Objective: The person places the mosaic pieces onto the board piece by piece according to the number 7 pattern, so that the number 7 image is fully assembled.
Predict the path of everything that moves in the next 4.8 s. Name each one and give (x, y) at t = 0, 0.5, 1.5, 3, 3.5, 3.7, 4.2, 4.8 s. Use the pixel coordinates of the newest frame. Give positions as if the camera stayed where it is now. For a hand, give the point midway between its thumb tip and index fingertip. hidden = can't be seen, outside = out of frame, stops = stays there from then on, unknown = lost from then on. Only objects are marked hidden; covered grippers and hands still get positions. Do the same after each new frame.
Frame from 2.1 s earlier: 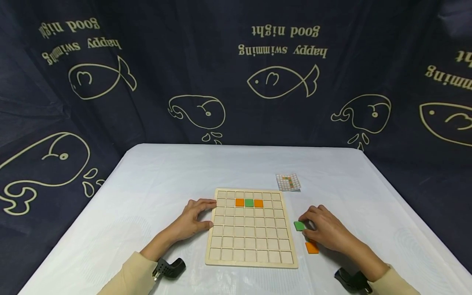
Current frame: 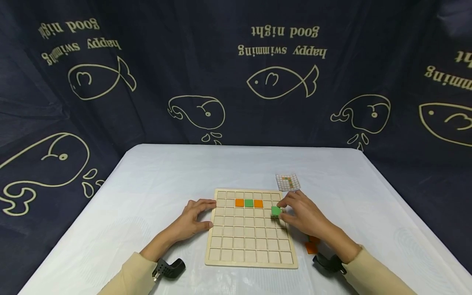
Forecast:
green square mosaic tile: (276, 211) (268, 209) (259, 209) stops
right hand: (281, 213) (272, 211) (262, 211) (262, 214) (261, 213) (262, 211) (268, 207) (279, 208)

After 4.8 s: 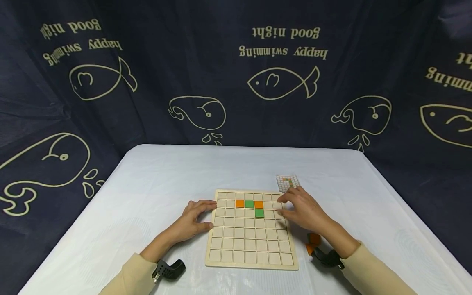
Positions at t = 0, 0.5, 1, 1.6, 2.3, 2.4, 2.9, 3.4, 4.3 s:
orange square mosaic tile: (315, 238) (315, 238) (315, 238) (315, 238) (315, 238) (315, 238) (316, 238) (316, 238) (307, 233)
right hand: (280, 209) (293, 215) (305, 220) (315, 232) (318, 242) (319, 243) (319, 244) (320, 244) (311, 237)

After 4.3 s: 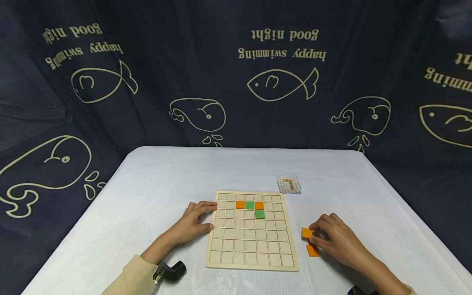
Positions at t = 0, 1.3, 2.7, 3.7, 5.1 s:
orange square mosaic tile: (307, 234) (269, 219) (260, 223) stops
right hand: (311, 237) (273, 222) (263, 226) (263, 226) (286, 224)

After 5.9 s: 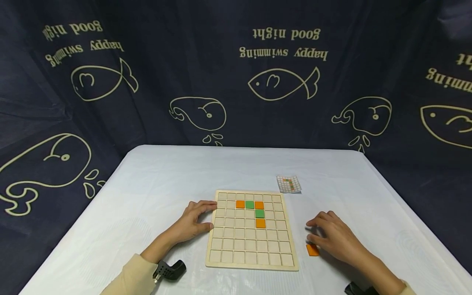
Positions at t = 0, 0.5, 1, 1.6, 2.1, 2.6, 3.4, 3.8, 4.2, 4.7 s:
green square mosaic tile: hidden (313, 239) (313, 239) (314, 239) (313, 239) (313, 237) (297, 231) (290, 229) (282, 228) (271, 230)
right hand: (309, 234) (315, 239) (318, 243) (319, 244) (318, 244) (317, 241) (302, 235) (294, 232) (287, 231) (275, 233)

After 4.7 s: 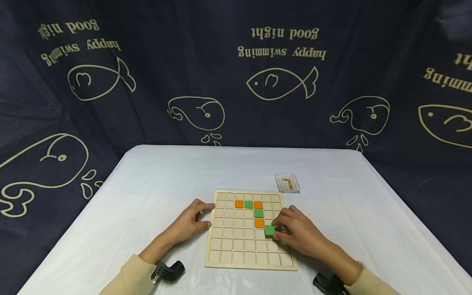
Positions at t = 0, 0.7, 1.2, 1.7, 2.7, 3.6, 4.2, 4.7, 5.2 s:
green square mosaic tile: (270, 230) (261, 233) stops
right hand: (274, 233) (265, 235) (266, 236) (264, 237) (264, 237) (272, 232) (289, 234) (302, 241) (310, 247)

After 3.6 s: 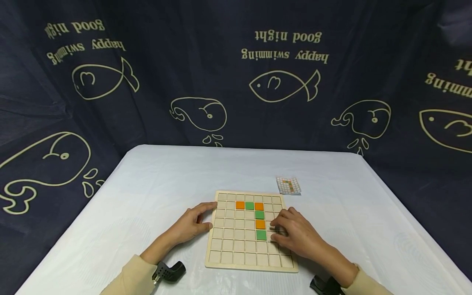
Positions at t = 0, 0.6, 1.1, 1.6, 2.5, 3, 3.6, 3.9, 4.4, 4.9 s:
orange square mosaic tile: hidden hidden hidden (312, 251) (312, 252) (312, 252) (312, 251) (310, 248) (297, 242) (279, 241)
right hand: (273, 234) (290, 236) (303, 243) (311, 249) (316, 256) (316, 256) (315, 255) (313, 252) (300, 245) (283, 244)

